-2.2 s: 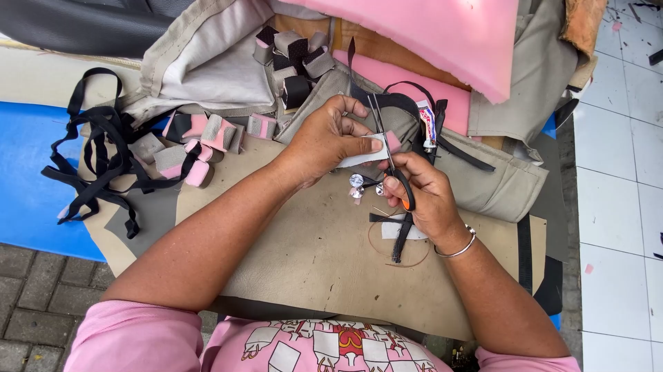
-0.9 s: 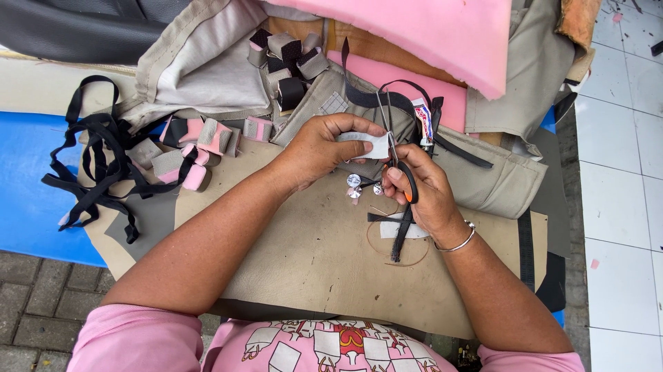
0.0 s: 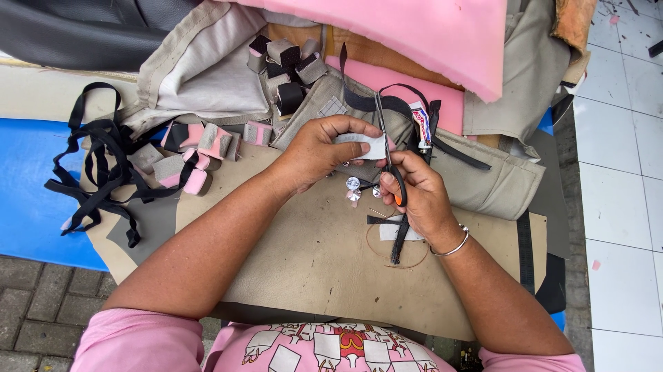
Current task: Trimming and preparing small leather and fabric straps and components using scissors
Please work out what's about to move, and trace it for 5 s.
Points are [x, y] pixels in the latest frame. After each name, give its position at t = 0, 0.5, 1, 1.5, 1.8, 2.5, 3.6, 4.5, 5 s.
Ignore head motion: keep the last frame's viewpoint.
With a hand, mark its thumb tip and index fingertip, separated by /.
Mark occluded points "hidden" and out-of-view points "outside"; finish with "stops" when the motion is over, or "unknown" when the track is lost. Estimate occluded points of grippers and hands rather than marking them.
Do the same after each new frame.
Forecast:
orange and black scissors: [390, 161] [394, 162] [402, 157] [389, 166] [381, 170] stops
light grey leather strip: [364, 146] [365, 145] [361, 133] [356, 121] [358, 129] [361, 136] [369, 150] [362, 151] [361, 126]
left hand: [371, 150]/[379, 132] [373, 147]/[378, 128] [362, 140]/[372, 118] [359, 123]/[348, 101] [361, 131]/[349, 101] [361, 139]/[346, 98] [366, 152]/[352, 101] [367, 154]/[350, 104] [352, 141]/[363, 111]
right hand: [383, 175]/[381, 163] [391, 172]/[383, 163] [395, 166]/[390, 155] [381, 178]/[380, 162] [374, 186]/[374, 169] [376, 185]/[372, 173] [376, 185]/[371, 175] [375, 184]/[373, 171] [376, 184]/[373, 169]

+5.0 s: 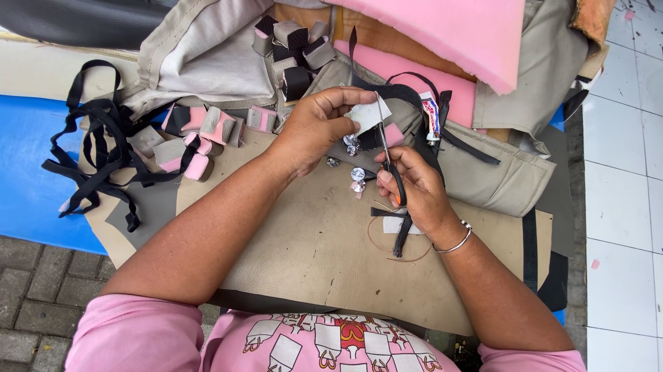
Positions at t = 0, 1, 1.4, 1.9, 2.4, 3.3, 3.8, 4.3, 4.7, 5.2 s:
orange and black scissors: [387, 159] [387, 164] [384, 164] [384, 166] [384, 164] [391, 163] [475, 106] [451, 121] stops
light grey leather strip: [369, 115] [374, 128] [372, 128] [374, 140] [368, 147] [369, 156] hidden hidden hidden hidden
grey-wrapped pink foam block: hidden hidden hidden hidden hidden hidden hidden [329, 124] [343, 121] [345, 97]
left hand: [359, 130]/[372, 99] [364, 136]/[361, 97] [365, 136]/[349, 80] [366, 146]/[352, 85] [368, 151]/[358, 90] [372, 161]/[362, 99] [352, 101]/[362, 89] [315, 133]/[333, 104] [341, 134]/[346, 95] [337, 102]/[343, 92]
right hand: [382, 175]/[379, 160] [382, 179]/[378, 165] [380, 183]/[376, 171] [379, 180]/[376, 169] [380, 177]/[378, 166] [383, 180]/[382, 164] [462, 136]/[498, 98] [446, 141]/[461, 129] [400, 145]/[396, 125] [373, 155]/[363, 131]

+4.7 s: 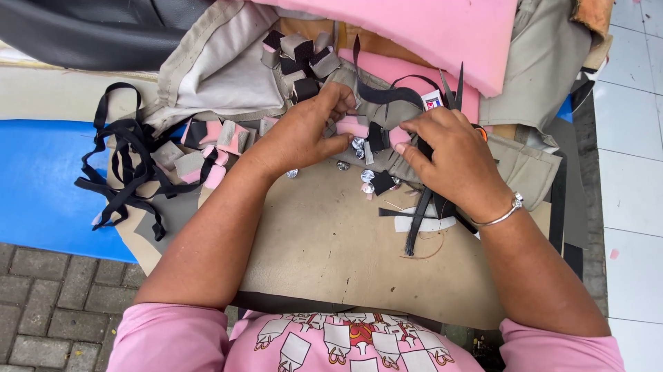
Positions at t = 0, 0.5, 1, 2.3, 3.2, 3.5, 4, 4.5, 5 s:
grey-wrapped pink foam block: [350, 127] [351, 105] [367, 110] [377, 123] [389, 125] [385, 126] [384, 121] [387, 124] [380, 127]
small black leather patch: [377, 136] [374, 135] hidden [388, 123] [387, 125] [384, 126] hidden hidden hidden
left hand: [349, 140]/[352, 102] [344, 110]/[349, 100] [360, 130]/[360, 101] [373, 136]/[386, 102] [382, 140]/[387, 97] [373, 138]/[376, 116] [380, 138]/[377, 103] [372, 117]/[374, 96] [378, 145]/[377, 114]
right hand: [406, 147]/[402, 128] [381, 157]/[370, 135] [370, 150]/[369, 150] [398, 131]/[391, 125] [389, 131]/[394, 112] [390, 129]/[393, 117] [388, 132]/[395, 105] [389, 132]/[395, 111] [384, 138]/[386, 117]

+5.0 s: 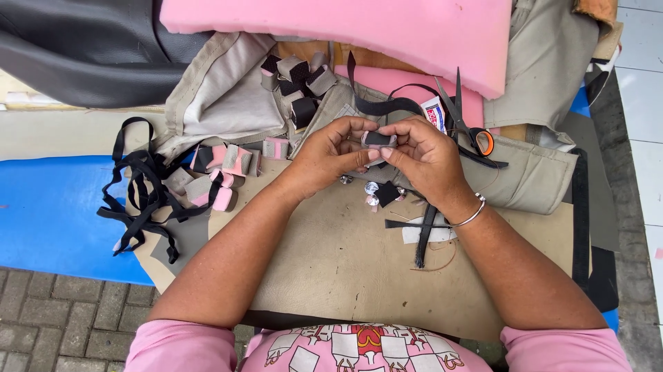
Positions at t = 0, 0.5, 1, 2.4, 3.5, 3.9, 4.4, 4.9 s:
grey-wrapped pink foam block: [378, 139] [359, 114] [371, 125] [375, 133] [381, 134] [381, 136] [379, 139] [377, 143]
small grey-backed black leather patch: hidden [357, 137] [369, 145] [382, 148] [383, 127] [384, 132] hidden hidden
left hand: [377, 157]/[375, 126] [354, 125]/[348, 101] [363, 127]/[363, 110] [376, 144]/[372, 131] [383, 152]/[367, 106] [382, 147]/[381, 129] [377, 147]/[377, 124] [380, 153]/[376, 128]
right hand: [383, 150]/[383, 129] [382, 144]/[389, 111] [383, 146]/[383, 148] [388, 142]/[399, 107] [401, 134]/[397, 115] [396, 135]/[404, 115] [387, 146]/[388, 120] [383, 150]/[385, 132]

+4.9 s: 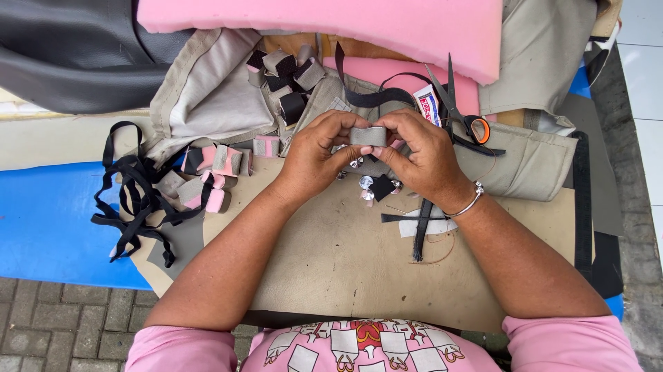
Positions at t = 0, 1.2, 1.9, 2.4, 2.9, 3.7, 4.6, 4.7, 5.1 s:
grey-wrapped pink foam block: [368, 136] [273, 78] [249, 85] stops
bunch of pink and grey foam blocks: [214, 169] [214, 169] [214, 169] [214, 169] [214, 169] [212, 160] [355, 111] [347, 127] [323, 143]
black-topped pink foam block: [193, 160] [193, 160] [193, 160] [193, 160] [193, 160] [193, 160] [193, 160] [193, 160] [207, 165]
left hand: [370, 147]/[365, 121] [284, 92]/[259, 59] [353, 170]/[356, 147] [357, 168]/[357, 143] [310, 102]/[309, 85] [263, 167]/[248, 139] [388, 146]/[383, 90] [347, 151]/[341, 103] [214, 176]/[199, 147]
right hand: [373, 144]/[374, 125] [385, 137]/[378, 114] [383, 142]/[377, 139] [394, 151]/[388, 128] [387, 144]/[379, 126] [380, 153]/[371, 137] [383, 154]/[381, 141] [383, 157]/[376, 139] [383, 156]/[382, 146]

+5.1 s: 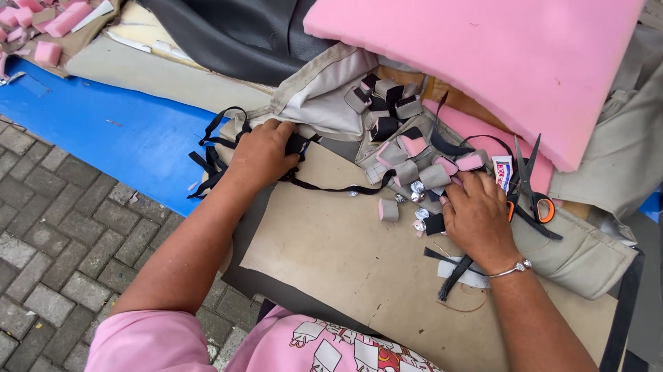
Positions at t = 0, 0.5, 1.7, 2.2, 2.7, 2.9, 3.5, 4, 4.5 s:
tangle of black straps: [223, 157] [223, 157] [234, 163] [248, 162] [241, 170] [241, 170] [287, 148] [266, 158] [245, 161]
black-topped pink foam block: [296, 147] [357, 104] hidden hidden hidden hidden hidden hidden hidden
grey and black wrapped foam block: hidden hidden [334, 149] [449, 130] [475, 129] stops
pink foam block with grey band: hidden hidden hidden hidden [341, 149] [395, 153] [456, 163] stops
left hand: [295, 158]/[293, 131] [359, 129]/[359, 104] [325, 171]/[309, 141] [234, 151]/[220, 126] [371, 166]/[334, 111] [385, 149]/[388, 117] [304, 123]/[304, 115] [246, 110]/[266, 82] [416, 163]/[434, 129]
right hand: [445, 198]/[446, 189] [445, 200]/[447, 189] [331, 159]/[328, 137] [439, 139]/[445, 101] [364, 181]/[359, 134] [392, 165]/[392, 135] [442, 160]/[442, 135] [477, 157]/[470, 131] [479, 175]/[474, 167]

